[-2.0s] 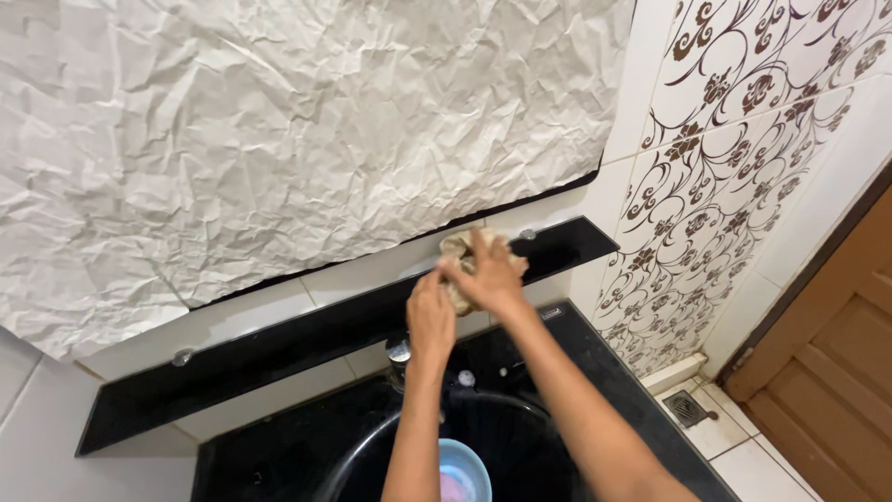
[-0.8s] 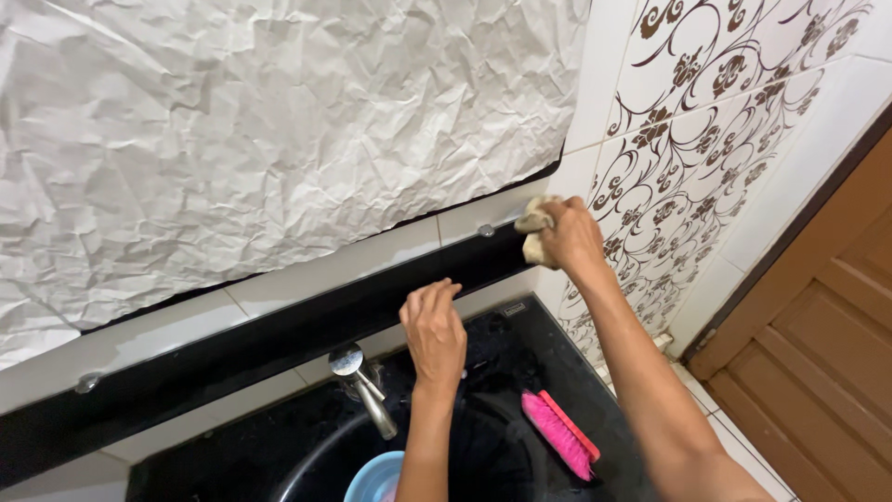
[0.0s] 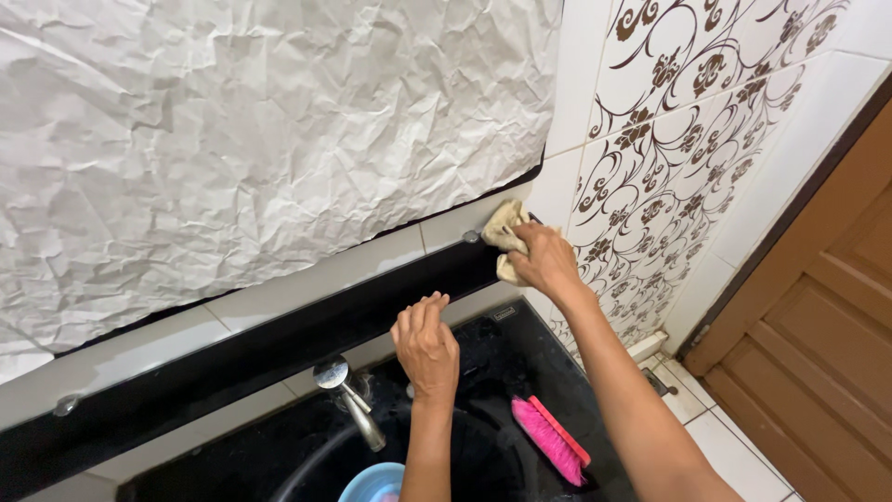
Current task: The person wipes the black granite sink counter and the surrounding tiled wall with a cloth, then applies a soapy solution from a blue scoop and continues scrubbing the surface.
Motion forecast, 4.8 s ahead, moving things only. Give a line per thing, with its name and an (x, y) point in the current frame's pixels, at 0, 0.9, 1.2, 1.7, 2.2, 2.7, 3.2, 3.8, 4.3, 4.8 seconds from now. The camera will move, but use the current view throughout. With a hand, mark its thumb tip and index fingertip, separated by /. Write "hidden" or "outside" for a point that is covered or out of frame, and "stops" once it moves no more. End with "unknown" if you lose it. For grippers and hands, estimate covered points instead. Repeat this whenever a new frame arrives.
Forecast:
beige cloth: (510, 237) (503, 245) (475, 251) (411, 255) (299, 300) (324, 305) (318, 311) (252, 329) (124, 401) (110, 399)
left hand: (436, 318)/(442, 297) (431, 327)/(440, 304) (387, 346)/(395, 324) (310, 383)/(316, 361) (256, 414)/(256, 390) (239, 424)/(236, 398) (199, 456)/(192, 430) (161, 484)/(153, 458) outside/(118, 483) outside
right hand: (516, 254)/(514, 233) (499, 246)/(521, 214) (478, 260)/(486, 243) (402, 277)/(408, 262) (304, 323)/(302, 306) (334, 293)/(356, 260) (303, 332)/(322, 291) (245, 354)/(244, 323) (130, 433)/(116, 402) (125, 395)/(141, 360)

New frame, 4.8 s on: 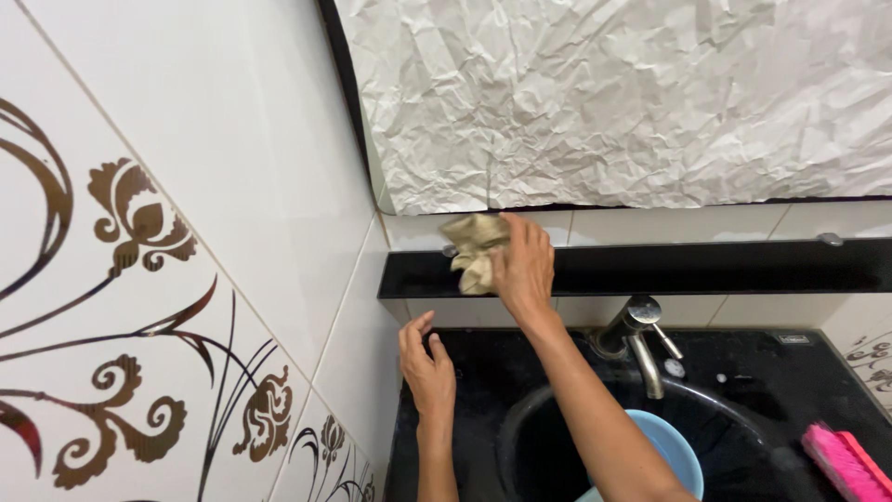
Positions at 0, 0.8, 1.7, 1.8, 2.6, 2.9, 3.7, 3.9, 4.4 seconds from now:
beige cloth: (475, 250) (406, 271) (404, 292) (408, 306) (487, 369) (508, 381) (459, 273) (457, 286) (503, 383)
left hand: (432, 337)/(430, 316) (425, 343)/(423, 325) (410, 348)/(404, 329) (410, 347)/(404, 330) (440, 337)/(426, 291) (449, 341)/(439, 290) (442, 342)/(430, 321) (447, 344)/(444, 325) (491, 374)/(492, 377)
right hand: (488, 250)/(502, 230) (423, 285)/(411, 251) (408, 304)/(393, 291) (418, 316)/(403, 299) (488, 363)/(479, 336) (509, 379)/(502, 352) (467, 286)/(464, 259) (470, 308)/(462, 279) (510, 391)/(499, 356)

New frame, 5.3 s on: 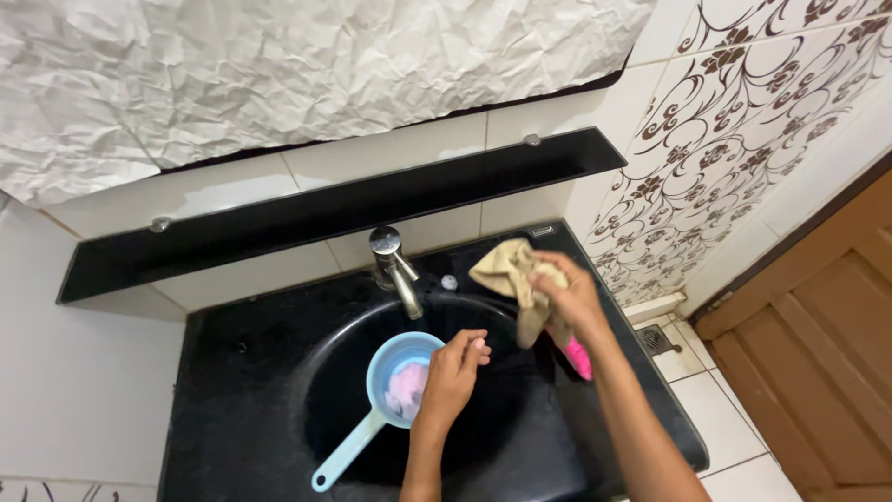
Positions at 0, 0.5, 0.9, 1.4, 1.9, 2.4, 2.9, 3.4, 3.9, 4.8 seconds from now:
beige cloth: (521, 280) (546, 260) (566, 255) stops
light blue plastic scoop: (407, 381) (407, 381) (429, 389) (424, 384) (431, 371) stops
small pale pink scrubbing cloth: (407, 388) (407, 388) (407, 388) (411, 396) (423, 392) (425, 383) (300, 351) (206, 348) (188, 336) (199, 325)
left hand: (479, 340)/(484, 333) (465, 352)/(469, 343) (381, 393)/(383, 382) (374, 423)/(374, 409) (297, 423)/(299, 410) (236, 410)/(234, 392) (232, 407)/(221, 391) (226, 409)/(220, 399) (224, 408)/(222, 411) (225, 405)/(225, 408)
right hand: (533, 278)/(531, 258) (555, 260)/(560, 245) (490, 332)/(483, 326) (425, 397)/(401, 372) (435, 377)/(424, 367) (442, 366)/(432, 354) (329, 334)/(318, 319) (233, 342)/(214, 330) (218, 342)/(190, 329) (234, 329)/(221, 310)

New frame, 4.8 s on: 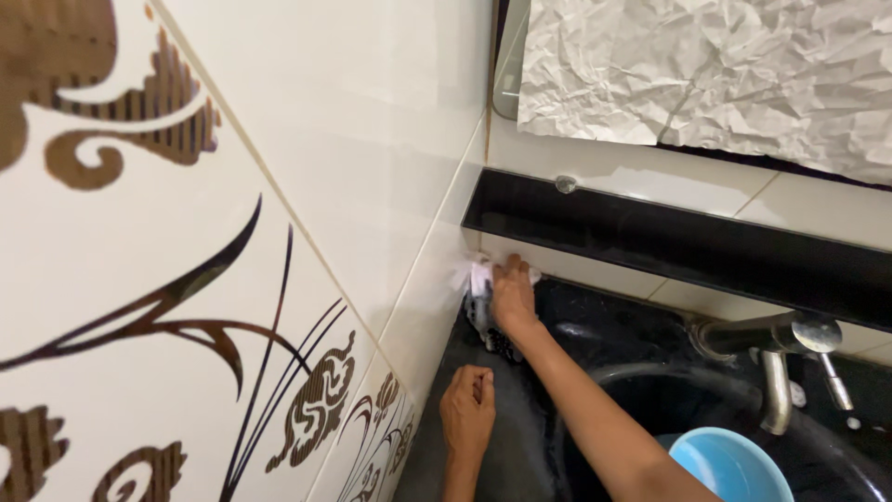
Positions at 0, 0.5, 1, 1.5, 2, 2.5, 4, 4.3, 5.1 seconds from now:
small pale pink scrubbing cloth: (482, 278) (476, 302) (476, 308) (478, 298) (482, 278) (520, 289) (559, 310) (546, 334) (570, 310)
left hand: (489, 374)/(486, 376) (490, 374)/(486, 376) (494, 375)/(483, 392) (496, 374)/(485, 392) (495, 374)/(485, 392) (497, 376)/(486, 394) (490, 398)/(481, 415) (489, 397)/(482, 414) (501, 410)/(495, 414)
right hand: (499, 295)/(496, 271) (482, 314)/(476, 302) (486, 334)/(479, 319) (499, 317)/(475, 299) (502, 286)/(482, 267) (524, 303)/(524, 280) (576, 315)/(558, 295) (562, 344)/(543, 325) (583, 316)/(573, 292)

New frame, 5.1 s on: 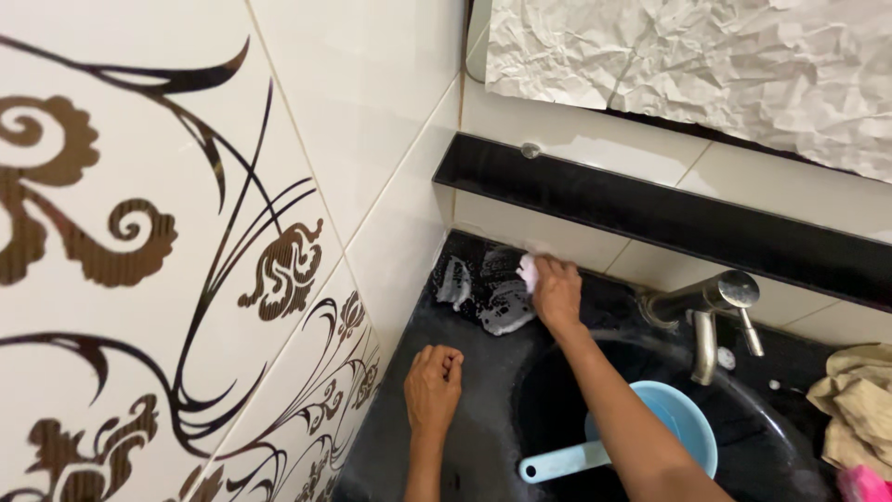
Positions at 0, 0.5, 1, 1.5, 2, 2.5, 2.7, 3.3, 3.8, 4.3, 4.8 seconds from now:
small pale pink scrubbing cloth: (530, 272) (462, 264) (449, 254) (430, 299) (423, 310) (429, 290) (422, 324) (431, 300) (426, 303) (429, 301) (474, 285)
left hand: (459, 357)/(454, 359) (457, 357)/(451, 360) (452, 351)/(446, 363) (448, 373)/(439, 385) (446, 373)/(442, 390) (445, 373)/(444, 396) (446, 374)/(444, 397) (452, 378)/(447, 399) (449, 404)/(438, 428) (453, 410)/(441, 434) (456, 411)/(444, 434)
right hand: (543, 280)/(534, 258) (473, 280)/(456, 262) (465, 253)/(452, 243) (444, 312)/(428, 295) (439, 328)/(428, 309) (440, 308)/(430, 286) (438, 341)/(418, 320) (443, 317)/(432, 297) (436, 322)/(425, 302) (437, 318)/(428, 298) (479, 302)/(468, 283)

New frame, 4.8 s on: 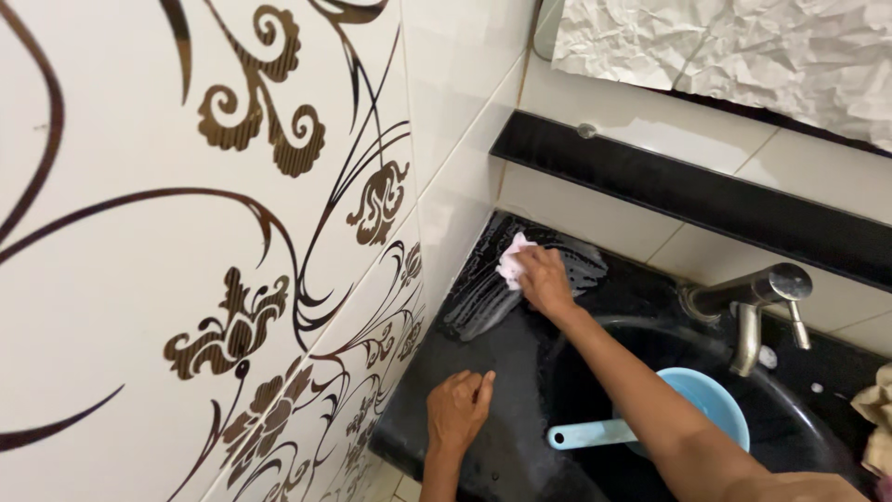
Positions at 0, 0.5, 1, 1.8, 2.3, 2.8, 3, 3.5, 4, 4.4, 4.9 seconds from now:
small pale pink scrubbing cloth: (514, 261) (539, 269) (567, 286) (632, 272) (646, 282) (641, 281) (651, 291) (584, 296) (633, 286) (637, 298) (629, 289)
left hand: (490, 374)/(476, 394) (535, 363)/(520, 375) (575, 357)/(559, 365) (585, 359)/(571, 365) (590, 363)/(574, 371) stops
right hand: (518, 278)/(508, 258) (549, 286)/(536, 265) (580, 304)/(566, 282) (636, 282)/(642, 261) (655, 293)/(650, 270) (641, 289)/(647, 267) (650, 311)/(650, 288) (590, 318)/(584, 294) (636, 297)/(632, 283) (674, 303)/(677, 282) (640, 304)/(636, 294)

